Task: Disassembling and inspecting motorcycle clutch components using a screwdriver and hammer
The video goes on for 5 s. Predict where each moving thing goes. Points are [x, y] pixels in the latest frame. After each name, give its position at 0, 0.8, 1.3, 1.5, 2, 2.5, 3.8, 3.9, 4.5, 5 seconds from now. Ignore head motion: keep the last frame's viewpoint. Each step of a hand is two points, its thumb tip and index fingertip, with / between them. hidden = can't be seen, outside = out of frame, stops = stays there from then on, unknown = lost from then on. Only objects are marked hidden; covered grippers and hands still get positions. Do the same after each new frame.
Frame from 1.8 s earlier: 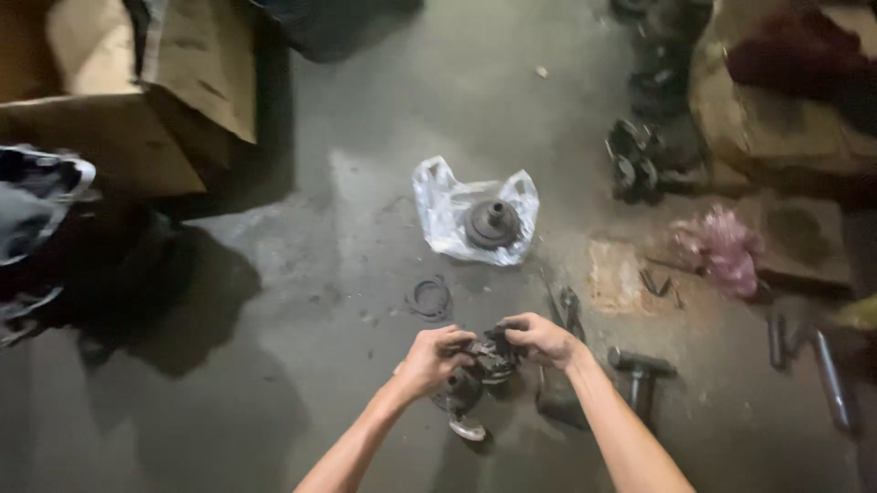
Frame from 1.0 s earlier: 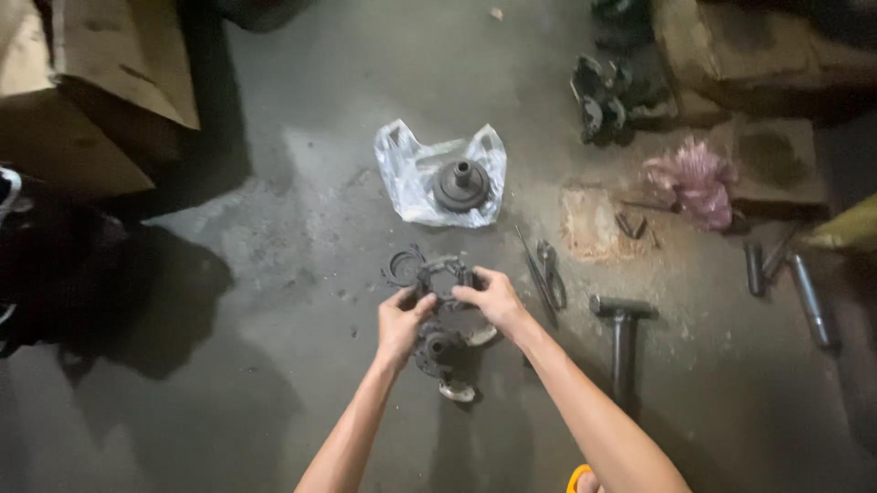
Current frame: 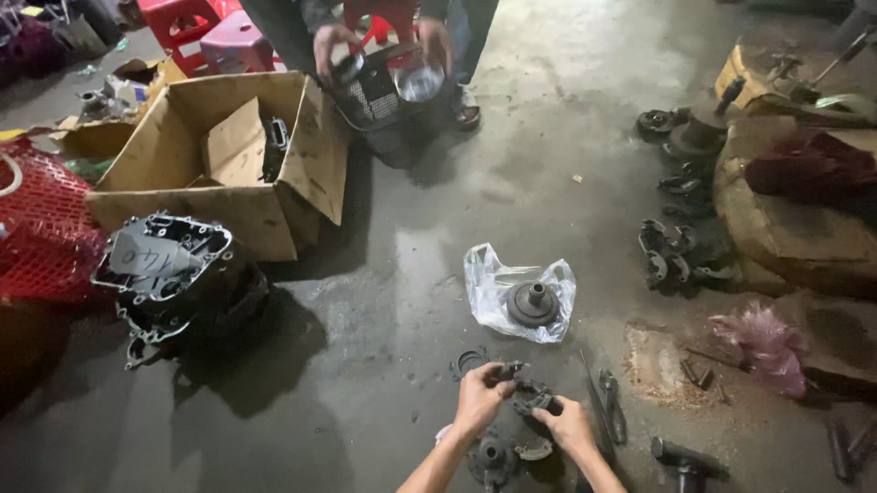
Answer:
dark curved clutch shoe: [507, 371] [503, 397] [510, 402] [509, 406] [500, 423] [444, 399] [462, 409] [464, 407] [456, 404] [458, 411]
dark curved clutch shoe: [541, 400] [531, 385] [522, 384] [520, 385] [528, 394] [531, 386] [517, 373] stops
dark curved clutch shoe: [529, 409] [534, 433] [527, 437] [527, 440] hidden hidden [529, 386] stops
thin dark-handled screwdriver: [592, 388] [592, 388] [592, 388] [592, 388] [592, 388] [592, 388] [588, 390] [587, 382] [507, 404] [512, 411]
left hand: [511, 386]/[513, 372] [511, 410]/[518, 399] [510, 417]/[513, 409] [504, 420]/[499, 415] [508, 425]/[507, 419] [466, 400]/[456, 393] [477, 404]/[474, 397] [478, 402]/[475, 395] [464, 405]/[465, 391] [475, 421]/[467, 402]
right hand: [538, 415]/[542, 407] [528, 404]/[522, 398] [525, 404]/[520, 399] [523, 413]/[518, 407] [496, 434]/[500, 431] [530, 395]/[530, 389] [573, 396]/[585, 405] [579, 391]/[592, 389] [517, 415]/[509, 410] [508, 423]/[511, 414]

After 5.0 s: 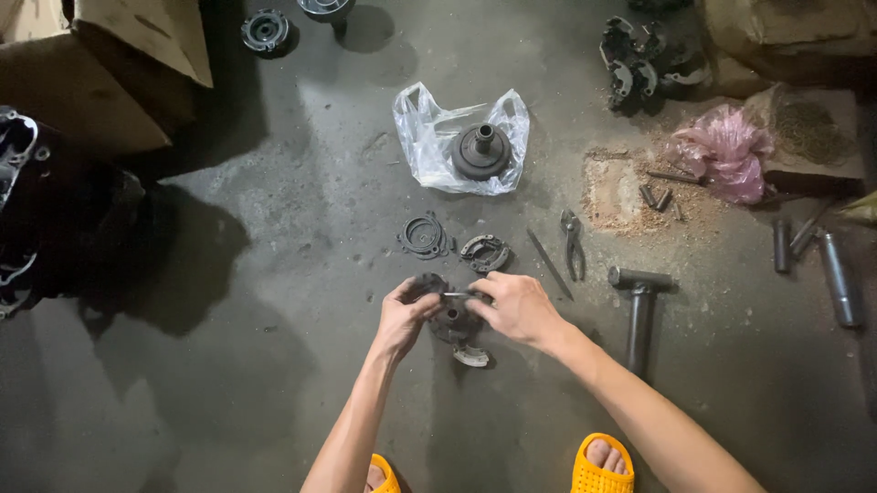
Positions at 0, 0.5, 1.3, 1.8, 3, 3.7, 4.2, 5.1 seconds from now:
dark curved clutch shoe: [425, 286] [434, 284] [406, 259] [387, 253] [360, 277] [350, 282] stops
dark curved clutch shoe: [480, 245] [480, 245] [480, 245] [480, 245] [480, 245] [498, 259] [501, 272] [494, 277]
dark curved clutch shoe: [492, 260] [492, 260] [492, 260] [492, 260] [492, 260] [474, 271] [474, 284] [470, 295]
thin dark-handled screwdriver: [474, 294] [480, 304] [504, 206] [508, 204] [518, 236] [498, 251] [502, 254] [505, 272]
left hand: [439, 299]/[431, 280] [451, 302]/[447, 277] [418, 284]/[410, 264] [420, 284]/[409, 265] [378, 282]/[365, 272] [479, 281]/[477, 259] [481, 295]/[478, 275] [479, 300]/[478, 294]
right hand: [471, 305]/[476, 294] [462, 326]/[474, 321] [510, 220]/[511, 217] [505, 220]/[510, 209] [515, 244]/[522, 242] [491, 268]/[495, 257] [496, 284]/[489, 268] [488, 290]/[491, 283]

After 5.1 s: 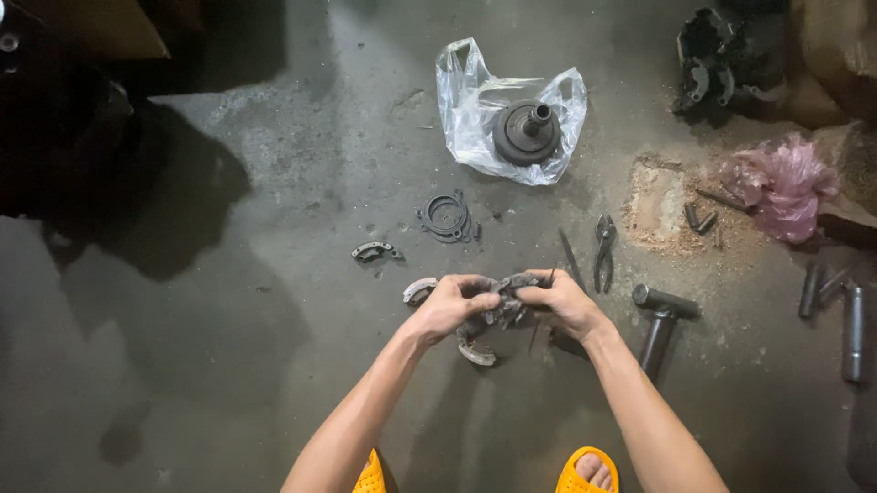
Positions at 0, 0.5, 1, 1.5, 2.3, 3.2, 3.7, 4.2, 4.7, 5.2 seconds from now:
dark curved clutch shoe: [521, 285] [514, 286] [523, 311] [513, 317] [540, 283] [523, 266] stops
dark curved clutch shoe: [493, 299] [488, 299] [491, 314] [476, 313] [478, 344] [478, 291] [484, 288] [494, 294] [450, 268] [451, 264]
thin dark-handled screwdriver: [545, 288] [544, 298] [555, 306] hidden hidden hidden hidden hidden [513, 296] [483, 305]
left hand: [502, 306]/[498, 298] [489, 302]/[488, 293] [498, 319]/[497, 305] [488, 338]/[485, 315] [495, 381]/[505, 351] [474, 321]/[477, 296] [480, 315]/[479, 296] [495, 325]/[498, 302] [430, 263]/[438, 266] [435, 265]/[443, 260]
right hand: [510, 295]/[513, 289] [508, 302]/[508, 286] [504, 324]/[514, 308] [505, 318]/[503, 306] [527, 284]/[533, 276] [470, 317]/[488, 302] [479, 292]/[487, 300] [496, 294]/[507, 305] [505, 306]/[503, 291] [487, 312]/[479, 302]

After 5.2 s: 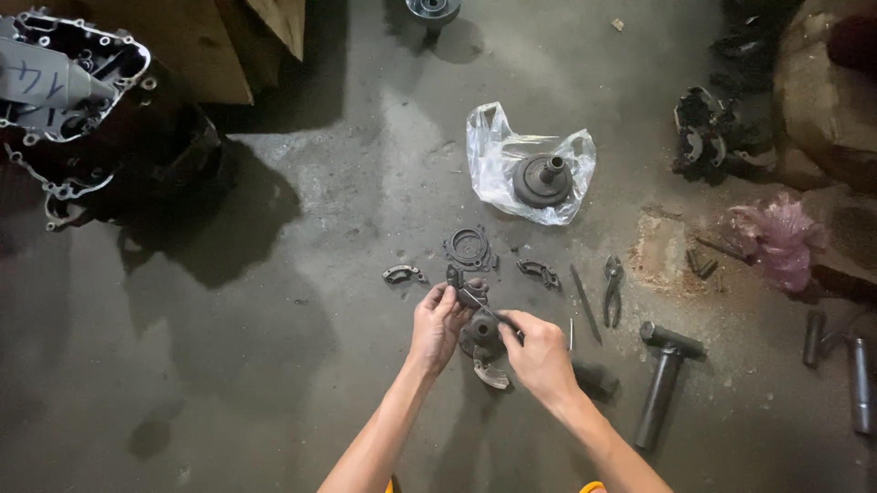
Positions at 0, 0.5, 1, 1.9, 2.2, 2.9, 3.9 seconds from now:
dark curved clutch shoe: [465, 288] [466, 288] [467, 298] [468, 301] [468, 308] [469, 310] [471, 276]
thin dark-handled screwdriver: [499, 316] [490, 315] [482, 317] [479, 323] [480, 329] [485, 331] [505, 330]
left hand: [453, 283]/[460, 279] [458, 290]/[465, 287] [454, 284]/[466, 294] [458, 282]/[471, 292] [461, 290]/[468, 303] [448, 284]/[461, 300] [475, 293]/[468, 281]
right hand: [503, 323]/[495, 314] [500, 332]/[493, 314] [492, 328]/[485, 320] [480, 332]/[479, 328] [483, 338]/[489, 339] [484, 336]/[488, 337] [510, 340]/[507, 339]

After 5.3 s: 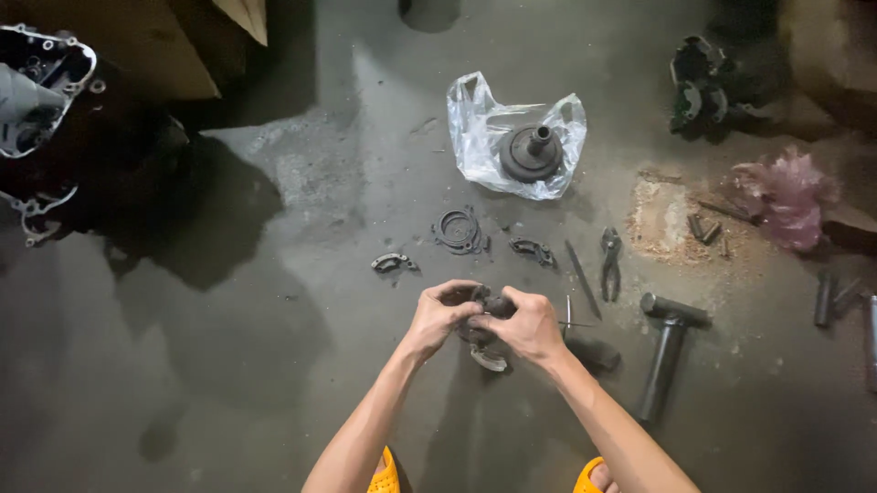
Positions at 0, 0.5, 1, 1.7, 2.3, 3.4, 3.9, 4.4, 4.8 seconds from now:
dark curved clutch shoe: [533, 251] [533, 251] [544, 240] [504, 252] [492, 255] [493, 264] [489, 272] [454, 245] [486, 254]
dark curved clutch shoe: [478, 300] [401, 251] [389, 242] [417, 258] stops
thin dark-handled screwdriver: [528, 315] [528, 277] [551, 239] [567, 266] [528, 274] [500, 275] [516, 279] [559, 268] [523, 271]
left hand: [488, 312]/[482, 288] [399, 264]/[399, 243] [397, 273]/[391, 242] [488, 260]/[482, 241] [472, 254]/[468, 243] [468, 242]/[479, 256] [464, 244]/[472, 249] [450, 242]/[438, 233] [457, 250]/[458, 241]
right hand: [470, 322]/[506, 319] [518, 291]/[526, 277] [538, 263]/[554, 242] [535, 290]/[560, 271] [520, 278]/[513, 273] [502, 286]/[497, 278] [508, 281]/[505, 273] [537, 268]/[536, 259] [511, 270]/[503, 267]

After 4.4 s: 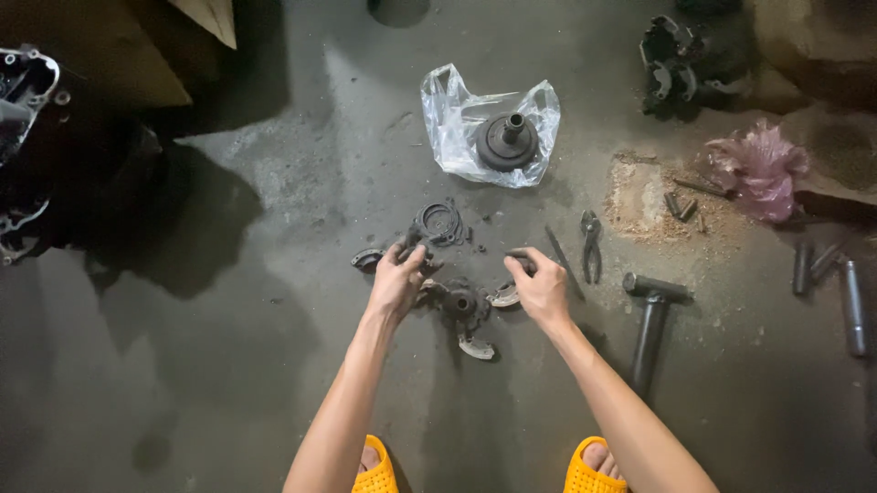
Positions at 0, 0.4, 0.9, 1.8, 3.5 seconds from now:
dark curved clutch shoe: [412, 246] [427, 252] [437, 254] [468, 292] [367, 262]
thin dark-handled screwdriver: [523, 260] [481, 265] [475, 268] [527, 304] [561, 230]
left hand: [425, 246]/[415, 238] [428, 252]/[429, 244] [439, 267]/[433, 257] [479, 314]/[473, 284] [359, 276]/[362, 267]
right hand: [509, 263]/[507, 255] [479, 267]/[471, 265] [479, 271]/[471, 270] [465, 318]/[500, 312] [464, 272]/[462, 264]

